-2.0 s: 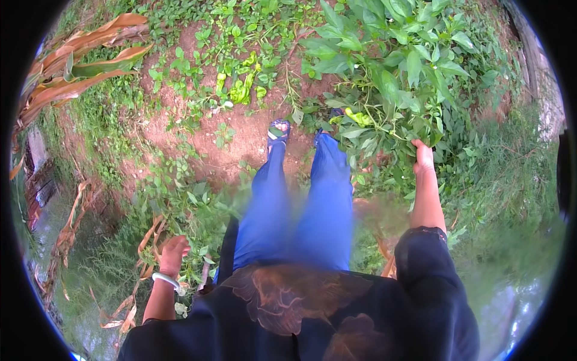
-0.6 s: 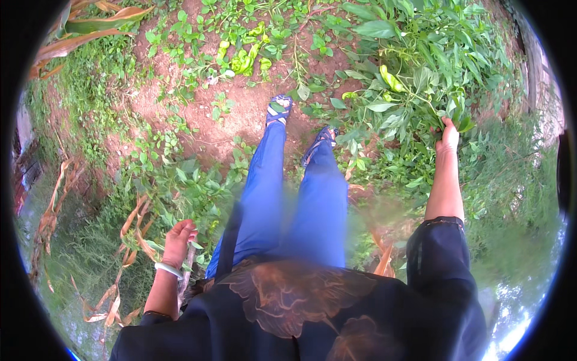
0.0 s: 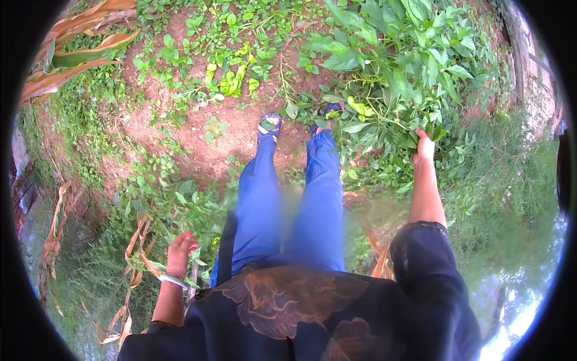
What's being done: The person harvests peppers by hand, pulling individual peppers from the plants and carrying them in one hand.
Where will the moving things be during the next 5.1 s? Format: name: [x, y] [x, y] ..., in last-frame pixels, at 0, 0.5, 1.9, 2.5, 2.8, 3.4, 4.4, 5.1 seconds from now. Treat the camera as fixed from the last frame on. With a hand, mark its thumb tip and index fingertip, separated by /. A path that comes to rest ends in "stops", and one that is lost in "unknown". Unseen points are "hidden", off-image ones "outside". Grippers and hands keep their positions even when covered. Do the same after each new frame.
left hand: [188, 236]/[192, 234] [190, 233]/[194, 230] [195, 188]/[195, 185] [180, 180]/[179, 164] [229, 179]/[225, 168] [415, 190]/[409, 179] [489, 179]/[487, 169] [473, 216]/[478, 211]
right hand: [417, 128]/[417, 125] [413, 133]/[414, 128] [354, 212]/[357, 206] [370, 232]/[372, 228] [429, 207]/[430, 202] [446, 179]/[442, 176] [498, 187]/[497, 178] [410, 222]/[408, 221]

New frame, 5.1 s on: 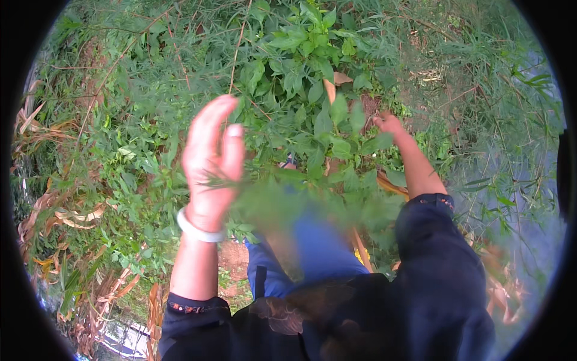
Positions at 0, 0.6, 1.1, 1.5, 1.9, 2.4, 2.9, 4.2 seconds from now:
left hand: [240, 129]/[229, 98] [272, 210]/[282, 189] [292, 188]/[305, 171] [301, 190]/[315, 170] [294, 177]/[303, 159] [321, 205]/[318, 181] [247, 224]/[240, 212] [259, 213]/[256, 206]
right hand: [370, 123]/[375, 116] [347, 159]/[340, 157] [376, 168]/[376, 165] [355, 144]/[356, 140] [357, 122]/[357, 123] [370, 141]/[369, 144] [240, 190]/[237, 181] [269, 77]/[262, 75]

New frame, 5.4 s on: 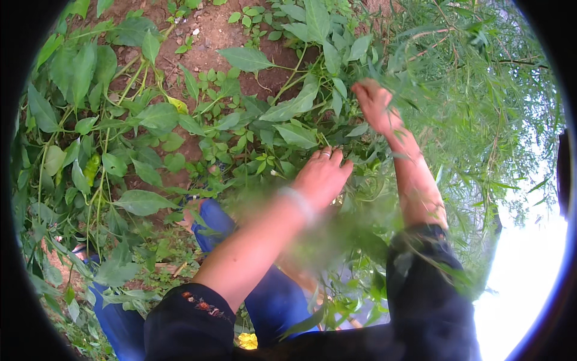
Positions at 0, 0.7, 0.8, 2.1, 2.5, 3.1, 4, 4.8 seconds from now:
wrinkled round green pepper: hidden hidden hidden hidden [338, 84] hidden hidden [331, 66]
left hand: [336, 173]/[345, 160] [314, 205]/[327, 186] [313, 202]/[325, 181] [323, 162]/[313, 152] [324, 172]/[317, 159] [326, 159]/[316, 120] [329, 170]/[321, 140] [326, 166]/[320, 138]
right hand: [358, 94]/[359, 92] [354, 160]/[361, 159] [359, 161]/[363, 160] [274, 106]/[287, 103] [292, 128]/[306, 126] [320, 137]/[322, 139] [348, 98]/[342, 93] [338, 81]/[343, 77]

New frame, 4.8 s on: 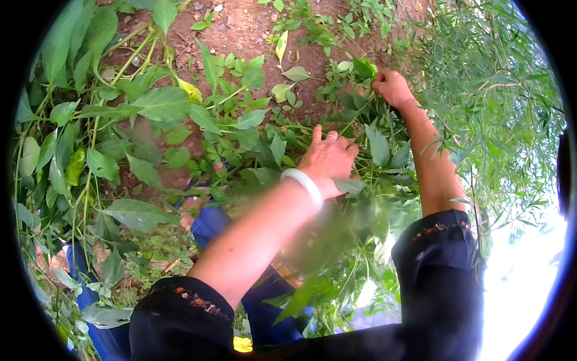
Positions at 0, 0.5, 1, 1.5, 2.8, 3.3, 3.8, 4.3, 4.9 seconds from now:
wrinkled round green pepper: [368, 69] [398, 76] [408, 82] [316, 33] hidden hidden hidden hidden hidden
small green pepper: hidden hidden [414, 186] [414, 186] [414, 186] hidden hidden hidden [410, 121]
left hand: [354, 179]/[350, 147] [358, 177]/[353, 146] [353, 179]/[348, 150] [365, 173]/[359, 148] [345, 180]/[349, 150] [347, 179]/[351, 150] [345, 183]/[352, 152] [348, 178]/[350, 151] [342, 181]/[350, 150]
right hand: [373, 87]/[378, 84] [393, 91]/[388, 87] [417, 94]/[416, 95] [344, 47]/[350, 54] [388, 112]/[386, 118] [404, 119]/[400, 122] [376, 159]/[375, 157] [371, 157]/[368, 141] [395, 128]/[407, 119]

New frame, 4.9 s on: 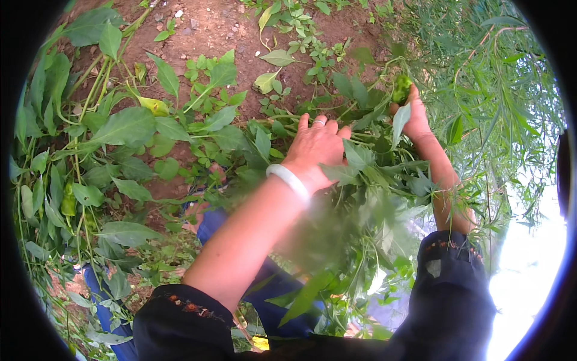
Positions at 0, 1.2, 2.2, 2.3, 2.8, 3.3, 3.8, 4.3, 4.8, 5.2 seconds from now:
small green pepper: [401, 88] [471, 113] hidden hidden hidden hidden hidden hidden hidden hidden
left hand: [339, 166]/[343, 130] [330, 161]/[338, 127] [336, 154]/[339, 121] [339, 158]/[345, 126] [340, 168]/[351, 139] [336, 167]/[340, 138] [336, 164]/[340, 139] [335, 167]/[339, 141] [332, 172]/[337, 146] [317, 229]/[330, 200]
right hand: [391, 99]/[403, 87] [445, 108]/[459, 84] unknown

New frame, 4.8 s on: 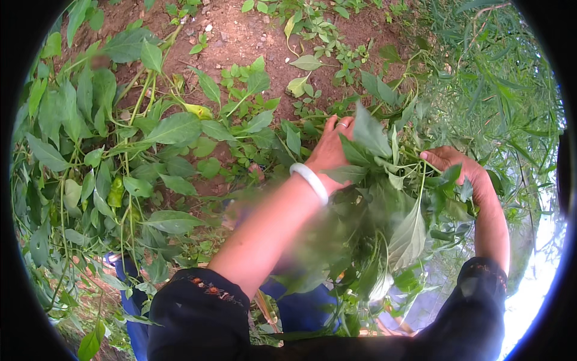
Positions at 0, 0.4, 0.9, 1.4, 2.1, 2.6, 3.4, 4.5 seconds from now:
left hand: [363, 167]/[367, 143] [350, 221]/[362, 193] [350, 232]/[357, 213] [301, 245]/[303, 233] [328, 228]/[335, 208] [302, 233]/[336, 190] [316, 209]/[329, 188] [300, 201]/[317, 183]
right hand: [421, 155]/[425, 158] [441, 149]/[429, 146] [437, 133]/[432, 126] [428, 125]/[423, 118] [407, 117]/[404, 112] [412, 106]/[416, 99] [378, 161]/[373, 157] [406, 97]/[403, 96]

